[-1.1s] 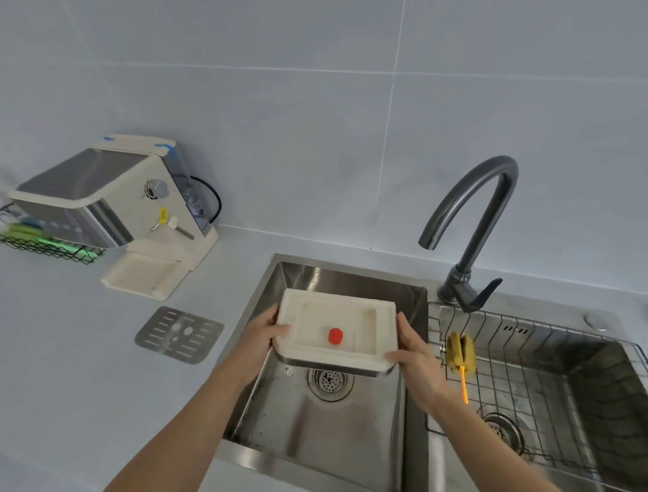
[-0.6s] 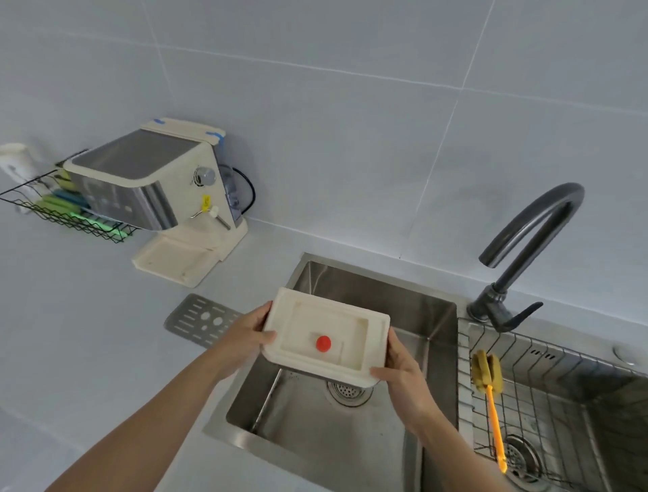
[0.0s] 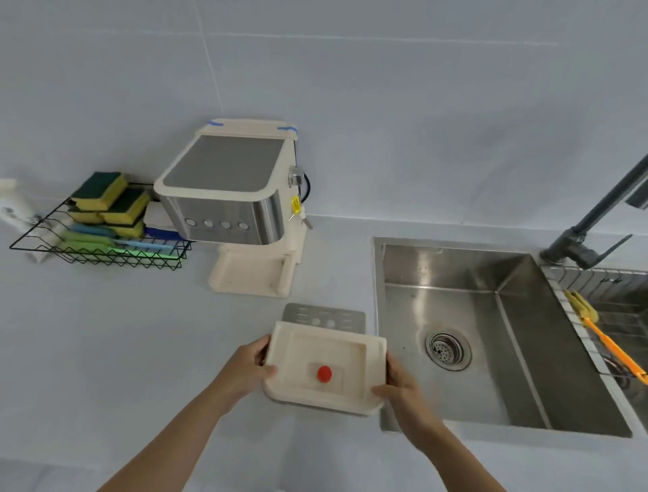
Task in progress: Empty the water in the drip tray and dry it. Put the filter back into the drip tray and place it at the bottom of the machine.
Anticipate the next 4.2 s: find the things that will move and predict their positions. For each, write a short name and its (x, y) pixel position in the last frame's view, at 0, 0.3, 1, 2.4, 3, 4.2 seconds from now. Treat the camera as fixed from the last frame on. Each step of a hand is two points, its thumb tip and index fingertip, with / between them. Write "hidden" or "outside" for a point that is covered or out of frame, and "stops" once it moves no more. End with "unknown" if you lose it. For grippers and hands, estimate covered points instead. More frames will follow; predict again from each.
cream drip tray with red float: (325, 368) (308, 384) (315, 390) (315, 390) (315, 390) (315, 384)
slotted metal filter plate: (324, 320) (324, 320) (323, 326) (323, 321) (318, 371) (315, 380)
left hand: (272, 375)/(289, 339) (260, 381)/(269, 360) (285, 323)/(283, 300) (295, 341)/(296, 291) (282, 393)/(278, 353) (285, 376)/(266, 366)
right hand: (374, 400)/(361, 355) (349, 403)/(340, 362) (359, 331)/(365, 301) (354, 329)/(353, 298) (356, 378)/(370, 376) (349, 385)/(368, 377)

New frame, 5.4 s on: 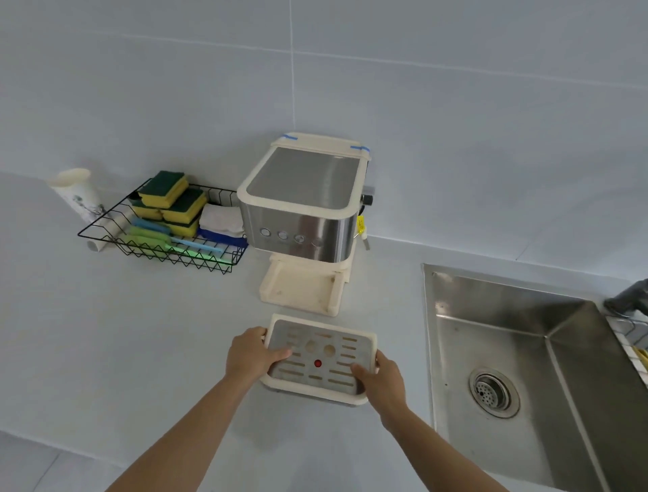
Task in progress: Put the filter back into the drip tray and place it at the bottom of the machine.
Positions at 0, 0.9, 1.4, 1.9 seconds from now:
cream drip tray with red float: (319, 359) (303, 317) (307, 308) (308, 306)
slotted metal filter plate: (319, 356) (295, 305) (301, 295) (302, 293)
left hand: (292, 350)/(275, 341) (273, 296)/(260, 293) (280, 283)/(266, 284) (282, 278)/(267, 276)
right hand: (352, 366)/(356, 358) (323, 310)/(326, 309) (328, 298)/(333, 301) (330, 294)/(334, 304)

